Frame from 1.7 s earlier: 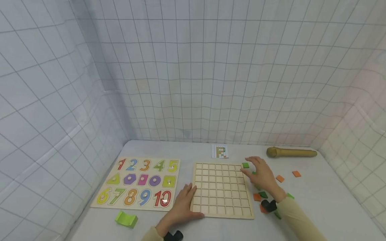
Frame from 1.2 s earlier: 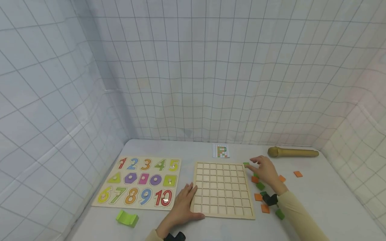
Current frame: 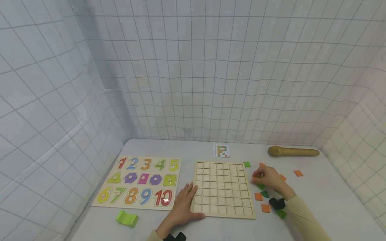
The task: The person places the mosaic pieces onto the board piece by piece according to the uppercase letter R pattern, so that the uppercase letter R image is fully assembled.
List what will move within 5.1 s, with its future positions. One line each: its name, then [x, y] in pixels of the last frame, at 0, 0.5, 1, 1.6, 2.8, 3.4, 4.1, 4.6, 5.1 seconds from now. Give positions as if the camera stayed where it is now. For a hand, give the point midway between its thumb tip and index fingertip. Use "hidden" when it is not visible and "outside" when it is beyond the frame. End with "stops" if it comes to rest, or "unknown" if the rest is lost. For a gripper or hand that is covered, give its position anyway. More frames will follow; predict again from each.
orange square mosaic tile: [255, 179] [255, 179] [256, 179] [244, 169] [213, 170] stops
right hand: [245, 178] [246, 179] [247, 179] [236, 173] [207, 170] stops

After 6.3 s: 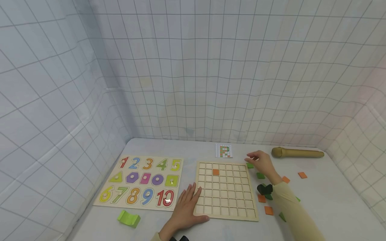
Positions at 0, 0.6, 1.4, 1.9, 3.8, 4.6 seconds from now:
green square mosaic tile: [250, 165] [250, 166] [250, 165] [251, 166] [215, 177] [216, 179]
right hand: [240, 158] [243, 162] [243, 165] [245, 166] [210, 176] [210, 176]

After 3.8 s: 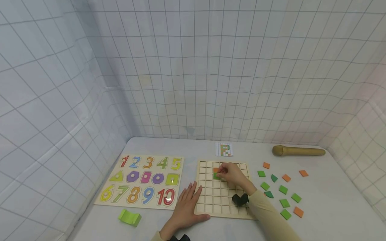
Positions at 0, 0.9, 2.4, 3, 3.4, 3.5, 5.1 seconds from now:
right hand: [211, 174] [211, 175] [212, 174] [238, 153] [254, 150] [255, 151] [258, 165]

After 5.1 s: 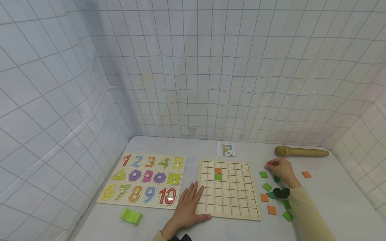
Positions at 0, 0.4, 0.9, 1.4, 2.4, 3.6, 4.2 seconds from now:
orange square mosaic tile: [268, 167] [268, 166] [267, 166] [244, 166] [218, 183] stops
right hand: [260, 166] [261, 166] [259, 165] [238, 168] [212, 182] stops

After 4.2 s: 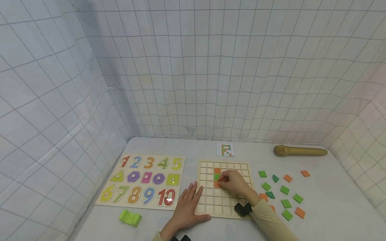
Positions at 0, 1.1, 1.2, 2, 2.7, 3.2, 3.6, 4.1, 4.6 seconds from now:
green square mosaic tile: [262, 174] [262, 174] [262, 174] [262, 174] [262, 173] [263, 173] [263, 174] [251, 175] [228, 183]
right hand: [212, 183] [244, 162] [245, 162] [254, 167] [255, 173] [255, 174] [255, 175] [245, 175] [223, 183]

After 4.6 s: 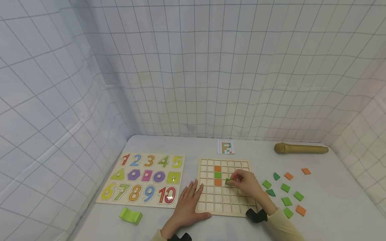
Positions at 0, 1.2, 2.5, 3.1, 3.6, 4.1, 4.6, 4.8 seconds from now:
green square mosaic tile: [229, 181] [218, 189] stops
right hand: [224, 181] [213, 188] [213, 188] [213, 189] [213, 189] [227, 180] [246, 179] [251, 181]

